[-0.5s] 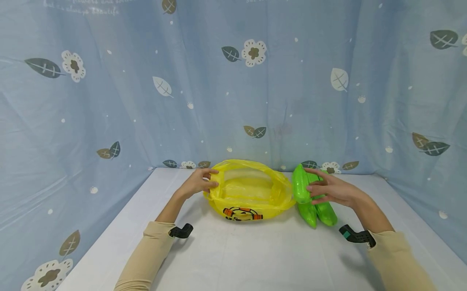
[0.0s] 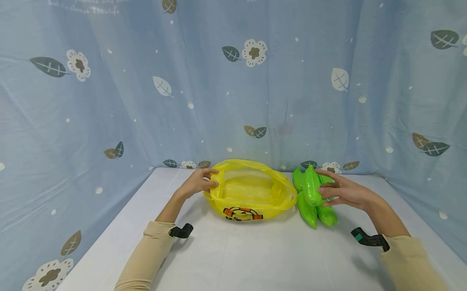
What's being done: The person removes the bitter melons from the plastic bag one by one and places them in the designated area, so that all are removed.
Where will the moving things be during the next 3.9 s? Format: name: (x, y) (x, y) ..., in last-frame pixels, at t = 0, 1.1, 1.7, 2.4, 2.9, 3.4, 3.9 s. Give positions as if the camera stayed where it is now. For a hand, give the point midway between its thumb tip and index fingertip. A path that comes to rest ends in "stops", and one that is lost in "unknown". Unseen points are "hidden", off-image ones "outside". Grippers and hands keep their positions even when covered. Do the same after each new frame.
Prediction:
green bitter melon: (312, 187) (331, 190) (339, 194) (341, 204) (342, 209) stops
right hand: (319, 181) (341, 184) (346, 188) (348, 197) (348, 201) (346, 202) unknown

